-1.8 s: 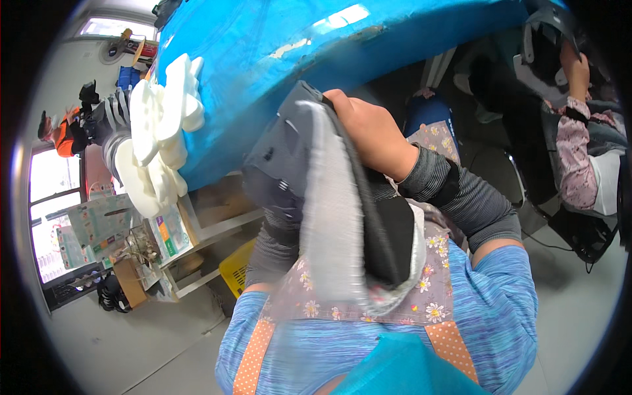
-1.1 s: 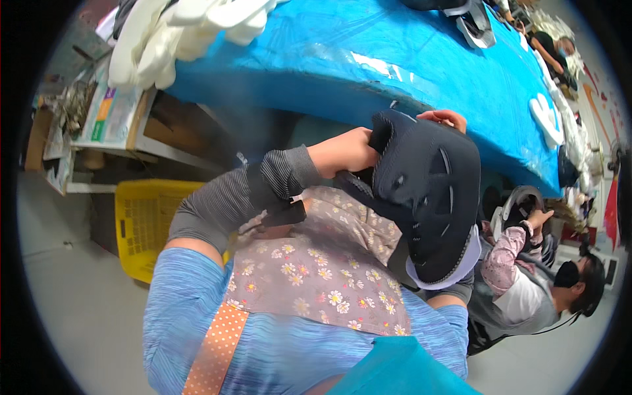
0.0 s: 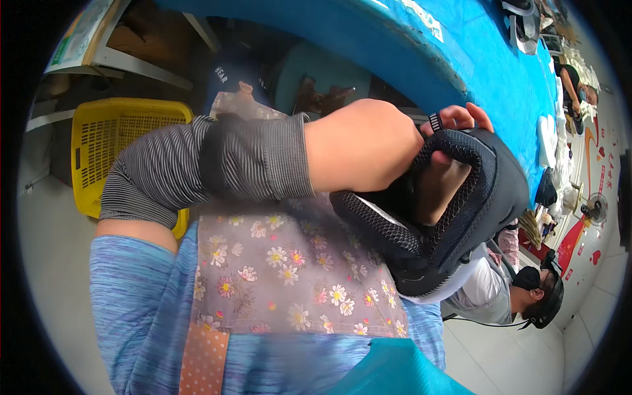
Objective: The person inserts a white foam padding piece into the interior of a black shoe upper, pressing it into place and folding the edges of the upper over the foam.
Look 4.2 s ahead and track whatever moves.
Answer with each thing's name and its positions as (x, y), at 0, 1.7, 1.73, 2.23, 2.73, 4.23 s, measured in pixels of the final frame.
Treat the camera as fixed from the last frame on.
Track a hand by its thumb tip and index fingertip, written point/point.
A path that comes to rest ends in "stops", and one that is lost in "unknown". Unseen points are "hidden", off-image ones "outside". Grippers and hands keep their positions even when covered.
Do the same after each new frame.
black shoe upper: (449, 212) (441, 227) (436, 228) (448, 236) (442, 249) (442, 209)
left hand: (387, 163)/(387, 155) (387, 242)/(355, 205) (383, 238)/(352, 203) (391, 253)/(348, 219) (381, 255)/(347, 211) (399, 215)/(406, 185)
right hand: (413, 147)/(465, 106) (422, 180)/(405, 138) (415, 176)/(401, 139) (406, 211)/(401, 173) (369, 213)/(382, 178) (420, 172)/(410, 153)

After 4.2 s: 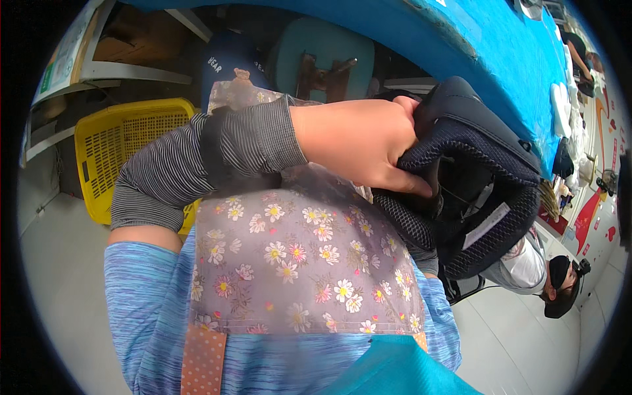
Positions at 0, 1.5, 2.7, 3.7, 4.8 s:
black shoe upper: (462, 183) (465, 171) (461, 219) outside (263, 123)
left hand: (416, 192)/(421, 158) (391, 171)/(376, 154) (456, 149)/(475, 124) outside outside
right hand: (436, 143)/(423, 123) (452, 126)/(426, 117) (475, 179)/(480, 153) (403, 52)/(404, 47) (395, 53)/(424, 49)

